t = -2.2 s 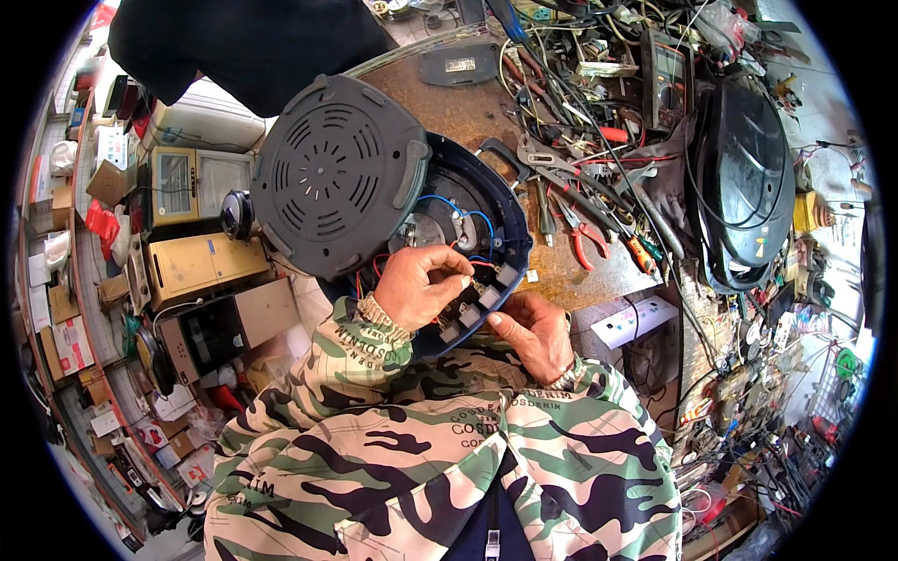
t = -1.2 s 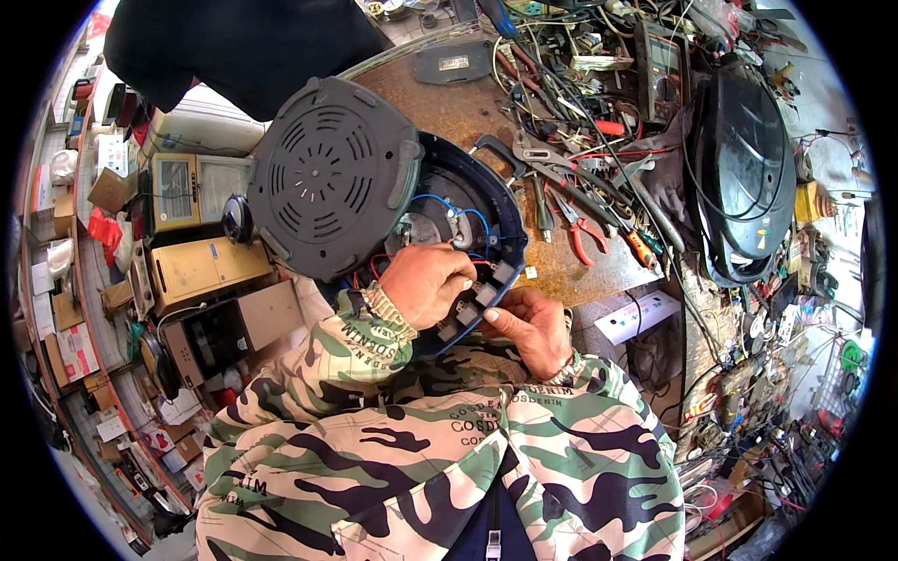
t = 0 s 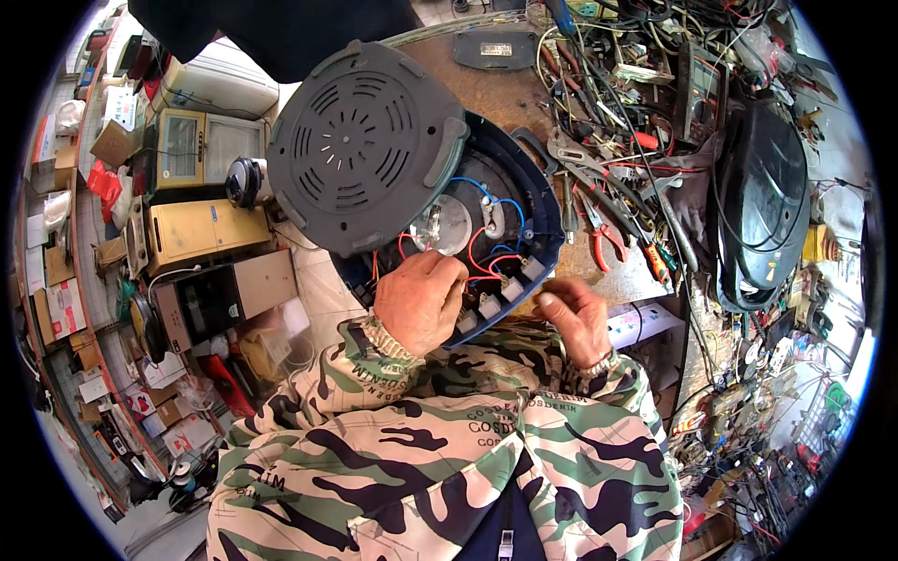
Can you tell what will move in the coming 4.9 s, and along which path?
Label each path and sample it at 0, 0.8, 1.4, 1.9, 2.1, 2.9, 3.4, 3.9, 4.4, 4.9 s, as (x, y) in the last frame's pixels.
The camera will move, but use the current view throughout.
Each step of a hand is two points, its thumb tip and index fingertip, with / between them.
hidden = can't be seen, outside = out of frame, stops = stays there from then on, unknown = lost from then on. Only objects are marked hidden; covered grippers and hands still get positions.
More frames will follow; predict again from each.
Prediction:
red wire with metal terminal: (462, 290) (466, 295) (464, 294) (471, 302) (468, 296) (466, 295) (464, 296) (452, 297) (454, 256) (461, 253)
left hand: (457, 286)/(458, 274) (458, 297)/(465, 283) (461, 294)/(463, 278) (464, 297)/(464, 286) (461, 293)/(455, 284) (455, 296)/(451, 287) (454, 300)/(454, 295) (442, 293)/(462, 279) (451, 259)/(450, 245) (458, 256)/(460, 247)
right hand: (543, 299)/(543, 289) (548, 291)/(550, 287) (534, 300)/(537, 294) (500, 331)/(504, 312) (491, 329)/(495, 311) (480, 330)/(486, 311) (478, 330)/(480, 309) (485, 324)/(486, 306) (590, 270)/(618, 254) (602, 251)/(619, 241)

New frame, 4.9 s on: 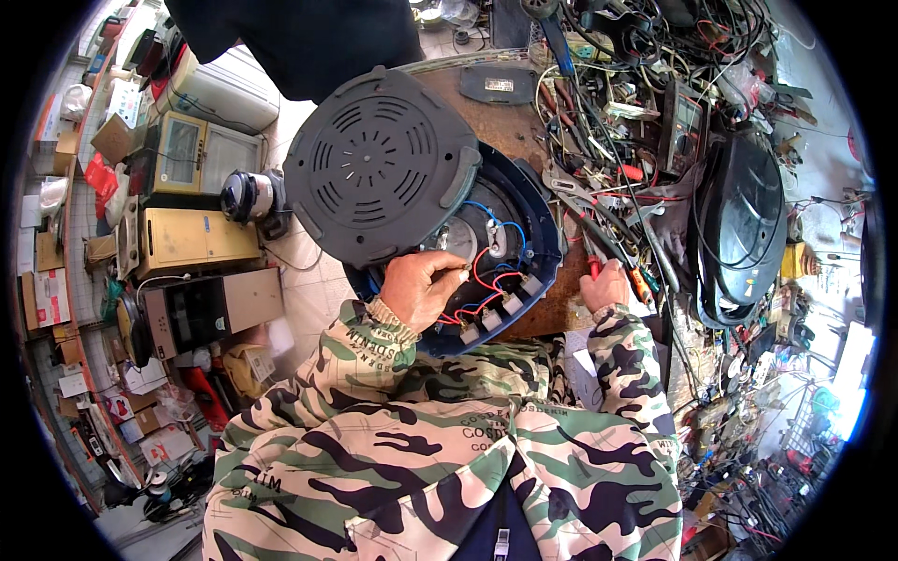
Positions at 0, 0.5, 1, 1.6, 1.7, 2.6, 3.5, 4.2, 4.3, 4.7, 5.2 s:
red-handled needle-nose pliers: (591, 259) (541, 311) (525, 305) (523, 306) (523, 306) (522, 308) (477, 354) (479, 349) (479, 349) (480, 349) (492, 349)
red wire with metal terminal: (464, 271) (473, 274) (475, 276) (474, 278) (474, 278) (474, 280) (465, 301) stops
left hand: (462, 273)/(463, 265) (467, 278)/(469, 273) (466, 282)/(470, 279) (466, 284)/(468, 282) (466, 284)/(468, 282) (469, 286)/(472, 278) (459, 301)/(469, 295) stops
right hand: (590, 276)/(606, 267) (560, 331)/(565, 298) (545, 322)/(556, 289) (543, 319)/(553, 288) (543, 319)/(553, 288) (542, 318)/(549, 288) (480, 370)/(460, 367) (478, 362)/(460, 365) (479, 361)/(460, 366) (480, 362)/(463, 366) (487, 368)/(477, 370)

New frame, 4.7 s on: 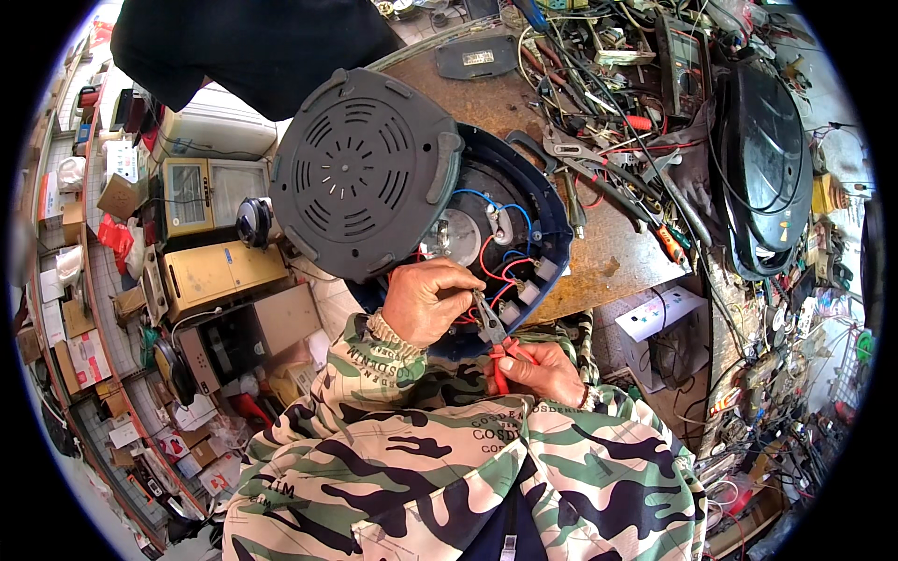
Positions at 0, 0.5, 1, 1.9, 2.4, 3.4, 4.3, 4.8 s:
red-handled needle-nose pliers: (498, 345) (511, 344) (577, 293) (561, 288) (561, 289) (555, 291) (569, 290) (565, 327)
red wire with metal terminal: (477, 293) (481, 295) (483, 300) (486, 301) (488, 300) (490, 299) (489, 307) (494, 296)
left hand: (465, 296)/(479, 284) (468, 297)/(479, 283) (475, 297)/(481, 291) (477, 298)/(482, 291) (481, 298)/(485, 288) (482, 306)/(485, 300) (483, 313)/(483, 301) (487, 292)/(488, 296)
right hand: (502, 358)/(486, 363) (511, 362)/(501, 365) (572, 305)/(556, 305) (518, 323)/(531, 293) (518, 323)/(531, 293) (513, 326)/(526, 294) (547, 302)/(541, 303) (581, 343)/(583, 318)

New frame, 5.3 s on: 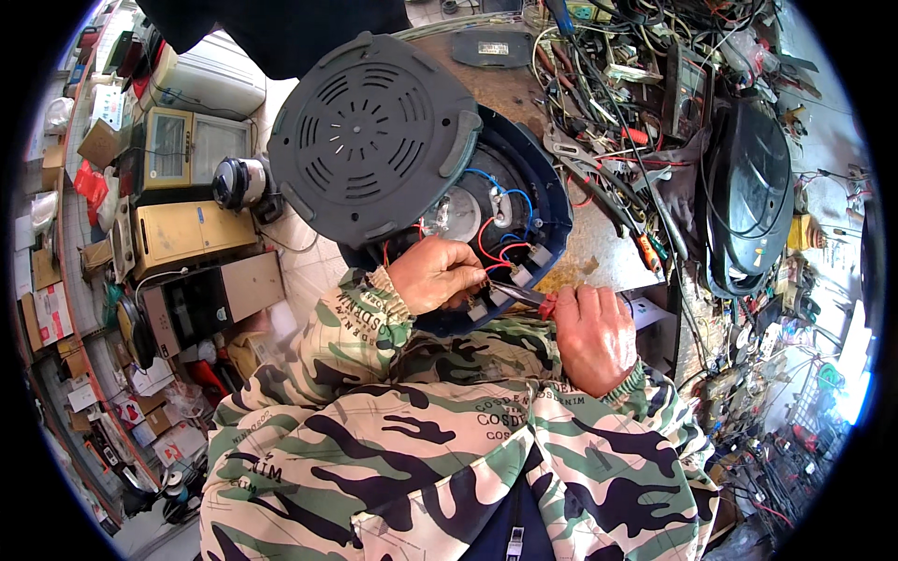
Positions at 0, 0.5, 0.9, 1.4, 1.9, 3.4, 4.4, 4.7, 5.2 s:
red-handled needle-nose pliers: (540, 300) (537, 301) (537, 303) (545, 310) (513, 334) (568, 318) (581, 217) stops
right hand: (563, 313)/(570, 295) (563, 315)/(565, 306) (555, 310)/(564, 307) (554, 327)/(562, 316) (506, 353)/(516, 348) (553, 332)/(550, 326) (487, 323)/(491, 319) stops

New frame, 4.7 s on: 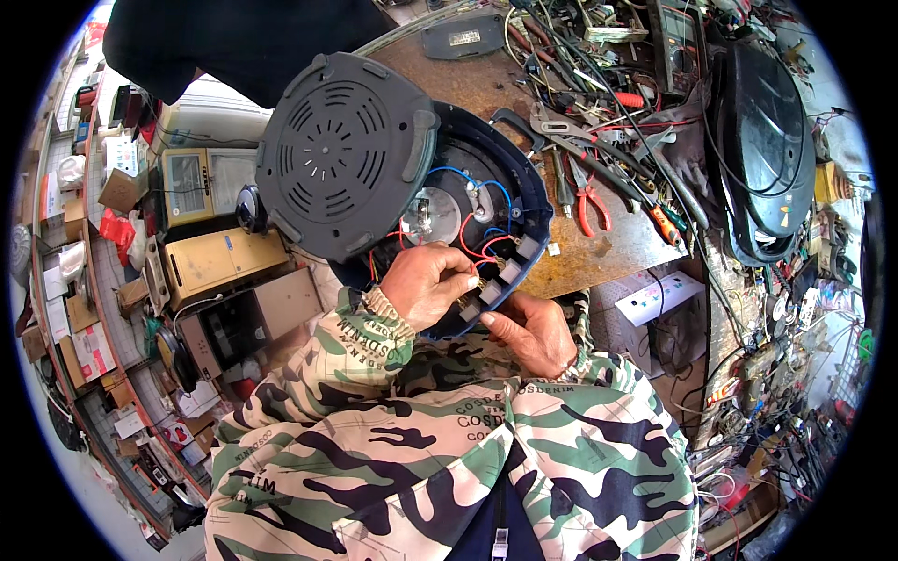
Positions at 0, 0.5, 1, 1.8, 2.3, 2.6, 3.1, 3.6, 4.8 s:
red wire with metal terminal: (477, 282) (480, 285) (457, 282) (457, 282) (457, 282) (457, 282) hidden hidden hidden
left hand: (472, 281)/(467, 275) (475, 285)/(466, 281) (443, 276)/(440, 259) (357, 285)/(364, 271) (366, 281)/(363, 262) (356, 283)/(354, 264) (352, 277)/(352, 270) (442, 296)/(441, 296) (565, 316)/(560, 308)
right hand: (484, 317)/(492, 312) (486, 315)/(490, 315) (502, 323)/(505, 316) (596, 299)/(596, 299) (631, 235)/(633, 233) (663, 226)/(664, 223) (663, 304)/(666, 301) (696, 381)/(695, 383) (779, 390)/(777, 399)

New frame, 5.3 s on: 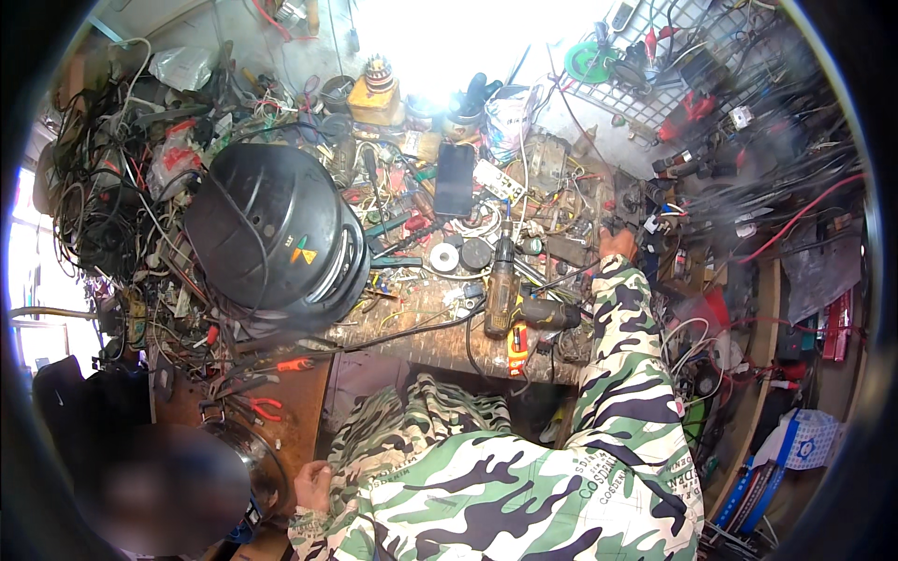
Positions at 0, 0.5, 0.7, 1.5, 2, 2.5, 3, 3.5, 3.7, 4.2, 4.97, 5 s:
grey power cord: (519, 390) (519, 390) (519, 390) (519, 390) (519, 390) (519, 390) (519, 390) (519, 393) (515, 392) (509, 423) (324, 414) (326, 399)
left hand: (327, 469)/(326, 465) (329, 462)/(329, 458) (335, 455)/(335, 450) (341, 448)/(341, 445) (338, 448)/(339, 445) (339, 445)/(339, 441) (344, 439)/(343, 436) (339, 445)/(339, 440) (343, 439)/(341, 433) (464, 435)/(471, 387) (411, 457)/(413, 438) (410, 456)/(415, 441)
right hand: (602, 230)/(616, 239) (604, 217)/(618, 223) (562, 208)/(561, 195) (544, 248)/(558, 242) (597, 256)/(614, 243) (608, 249)/(617, 230) (600, 246)/(608, 235) (507, 399)/(522, 402) (510, 391)/(503, 397) (550, 359)/(534, 368) (338, 406)/(368, 405) (335, 410)/(367, 407)

